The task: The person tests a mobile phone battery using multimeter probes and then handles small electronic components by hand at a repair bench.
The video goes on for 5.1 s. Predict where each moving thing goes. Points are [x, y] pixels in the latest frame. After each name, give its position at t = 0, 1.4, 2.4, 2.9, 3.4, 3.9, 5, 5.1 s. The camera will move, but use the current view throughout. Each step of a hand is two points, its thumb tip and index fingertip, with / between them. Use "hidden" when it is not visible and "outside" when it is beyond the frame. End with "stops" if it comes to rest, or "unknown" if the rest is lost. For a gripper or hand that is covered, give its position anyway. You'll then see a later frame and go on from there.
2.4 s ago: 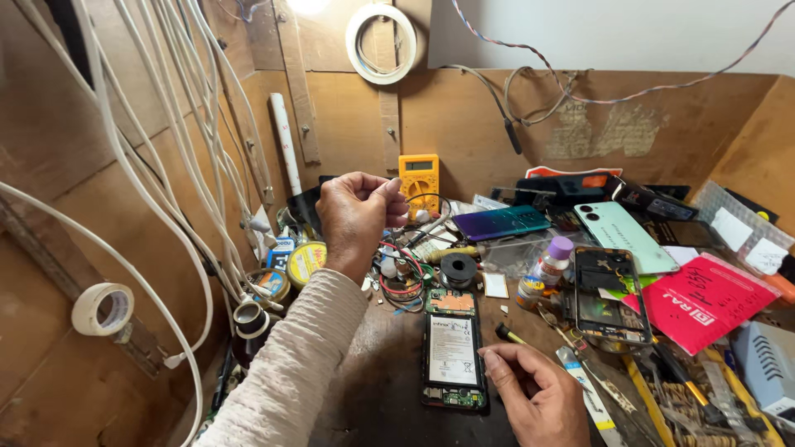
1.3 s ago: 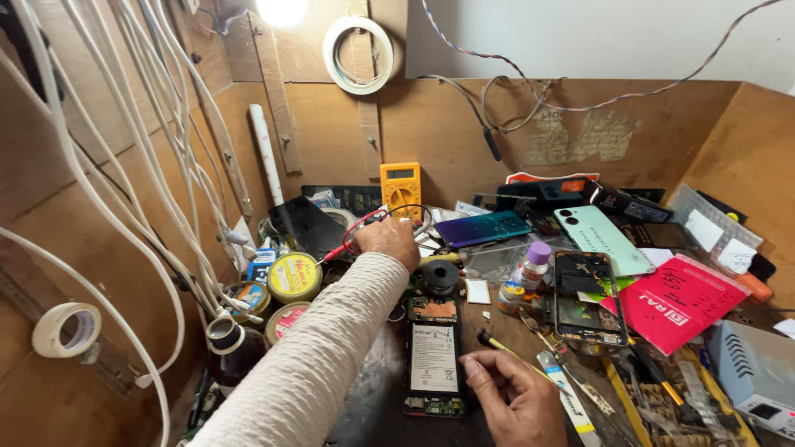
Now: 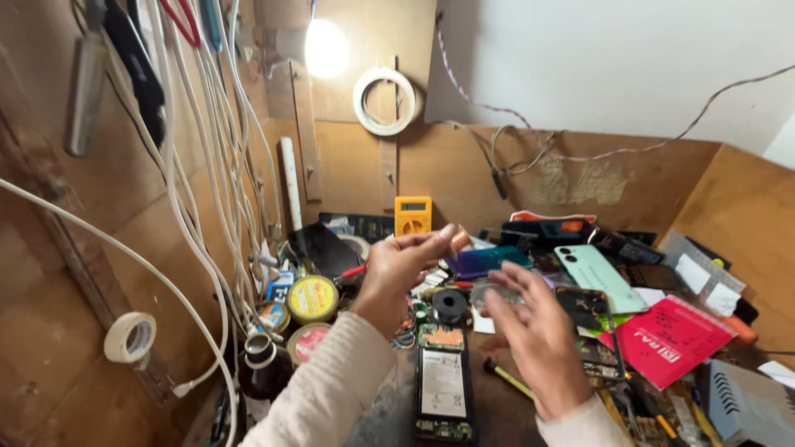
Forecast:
small copper wire spool with green label: [457, 240] [356, 162] [477, 281] [454, 281] [449, 283] [451, 290] [413, 318] [410, 318]
left hand: [446, 231]/[448, 241] [339, 165]/[344, 160] [460, 286]/[455, 252] [441, 302]/[452, 271] [445, 283]/[441, 262] [447, 293]/[442, 280] [395, 307]/[414, 302] [393, 305]/[413, 301]
right hand: [494, 297]/[502, 263] [473, 199]/[467, 204] [490, 277]/[481, 270] [480, 263]/[483, 262] [470, 299]/[471, 293] [462, 334]/[462, 329] [490, 333]/[487, 337] [491, 336]/[486, 335]

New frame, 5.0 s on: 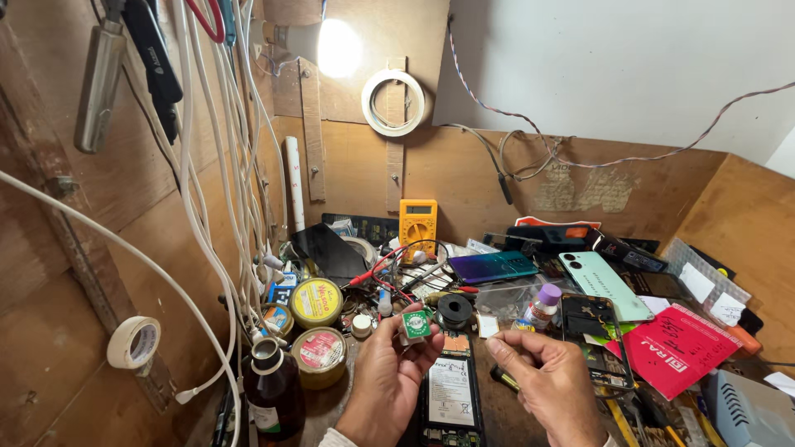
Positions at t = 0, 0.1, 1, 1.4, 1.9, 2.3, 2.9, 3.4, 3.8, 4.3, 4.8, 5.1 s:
small copper wire spool with green label: [416, 325] [413, 324] [439, 331] [465, 367] [463, 364] [432, 353] [435, 389] [420, 374] [410, 374] [427, 375] [435, 381] [429, 386]
left hand: [398, 314]/[417, 308] [395, 311]/[416, 307] [444, 325]/[444, 318] [464, 358]/[469, 343] [456, 360]/[466, 337] [419, 332]/[441, 325] [453, 355]/[452, 369] [446, 364]/[441, 373] [416, 336]/[422, 347] [455, 362]/[455, 371] [463, 365]/[456, 370] [454, 360]/[456, 370]
right hand: [494, 341]/[490, 345] [495, 344]/[490, 343] [486, 352]/[483, 345] [480, 343]/[475, 344] [485, 353]/[482, 350] [481, 377]/[481, 374] [488, 362]/[489, 363] [492, 360]/[494, 362] [523, 349]/[511, 350] [469, 354]/[464, 358] [492, 354]/[484, 359] [499, 356]/[491, 358]

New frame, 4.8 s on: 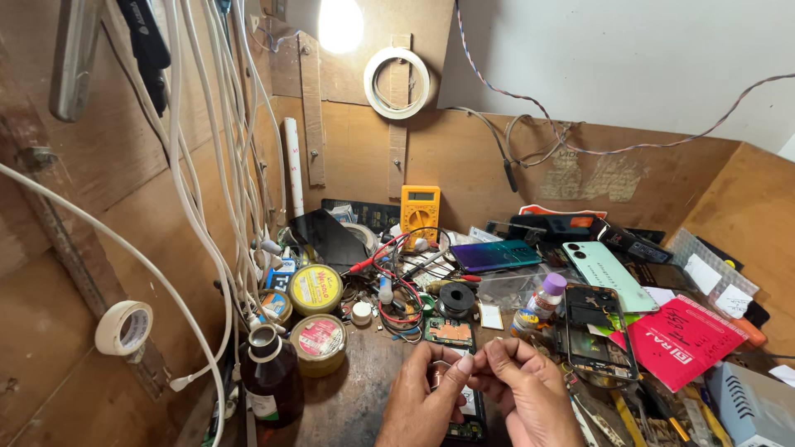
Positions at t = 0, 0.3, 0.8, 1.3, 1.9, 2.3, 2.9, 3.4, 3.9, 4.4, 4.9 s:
small copper wire spool with green label: [439, 374] [431, 378] hidden hidden hidden [371, 339] stops
left hand: [467, 357]/[459, 362] [458, 352]/[460, 362] [450, 348]/[456, 369] [439, 342]/[445, 365] [401, 312]/[391, 297] [476, 315]/[473, 328] [465, 323]/[469, 332] [488, 342]/[481, 358] [470, 321]/[474, 329] [462, 305]/[469, 311] [474, 321]/[479, 308]
right hand: [497, 346]/[488, 351] [504, 348]/[495, 350] [505, 346]/[503, 355] [484, 358]/[495, 360] [508, 319]/[501, 326] [496, 316]/[491, 324] [505, 327]/[498, 328] [501, 330]/[494, 329] [503, 332]/[496, 326] [496, 341]/[488, 334] [522, 334]/[507, 332]

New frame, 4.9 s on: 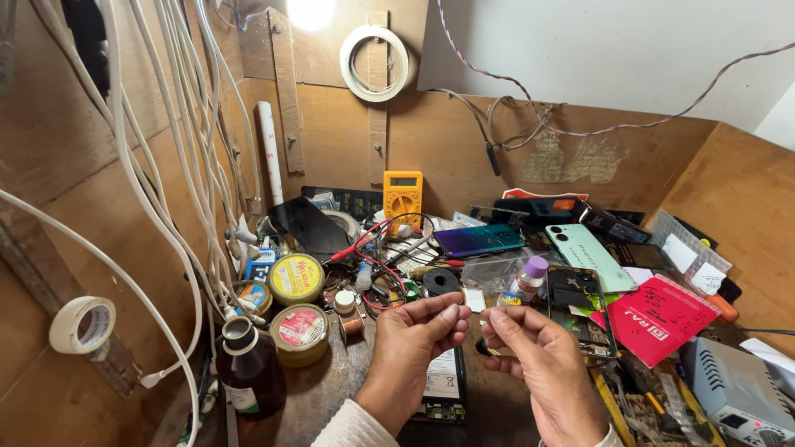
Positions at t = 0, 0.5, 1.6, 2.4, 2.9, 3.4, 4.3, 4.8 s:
left hand: [454, 307]/[459, 294] [459, 325]/[430, 274] [478, 341]/[487, 334] [455, 304]/[460, 305] [453, 306]/[459, 315] [447, 310]/[455, 323] [472, 365]/[477, 360] [473, 359]/[477, 362]
right hand: [502, 319]/[487, 317] [464, 314]/[458, 319] [476, 290]/[478, 283] [478, 318]/[479, 314] [476, 337]/[476, 336] [480, 343]/[481, 345] [494, 356]/[489, 366] [493, 368]/[489, 378]

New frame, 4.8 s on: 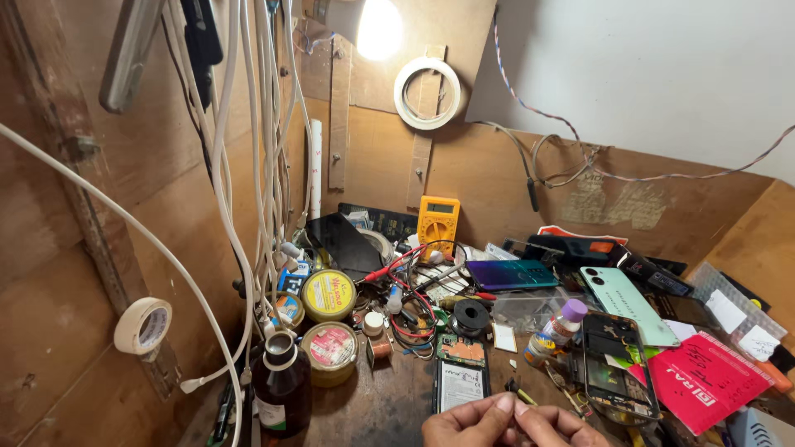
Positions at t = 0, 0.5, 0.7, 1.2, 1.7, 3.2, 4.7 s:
left hand: [506, 400]/[509, 403] [510, 394]/[511, 402] [511, 393]/[511, 402] [504, 386]/[506, 397] [493, 381]/[499, 395] [478, 374]/[483, 385] [493, 376]/[495, 382]
right hand: [523, 410]/[517, 420] [521, 413]/[525, 425] [522, 416]/[529, 423] [522, 415]/[528, 421] [525, 417]/[526, 413] [505, 405]/[504, 405] [552, 400]/[537, 400]

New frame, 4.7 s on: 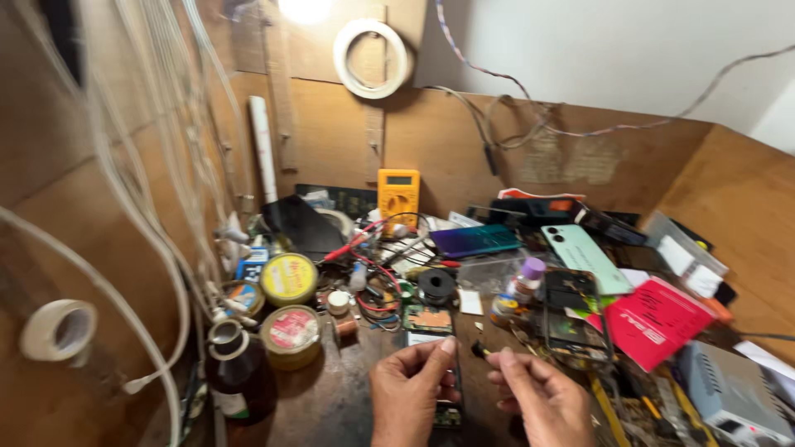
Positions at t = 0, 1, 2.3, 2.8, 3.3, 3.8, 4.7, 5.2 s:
opened phone with white battery: [432, 361] [432, 361] [432, 361] [432, 361] [428, 371] [424, 369] [426, 370] [434, 318]
left hand: [448, 343]/[452, 349] [436, 346]/[441, 358] [406, 369]/[414, 338] [435, 390]/[434, 384] [394, 363]/[390, 363] [401, 360]/[392, 367] [401, 366]/[395, 374] [389, 371]/[390, 381]
right hand: [508, 359]/[495, 360] [469, 375]/[469, 376] [472, 377]/[480, 387] [456, 380]/[460, 391] [454, 368]/[461, 376] [441, 360]/[452, 377] [441, 370]/[445, 379] [451, 331]/[454, 328]

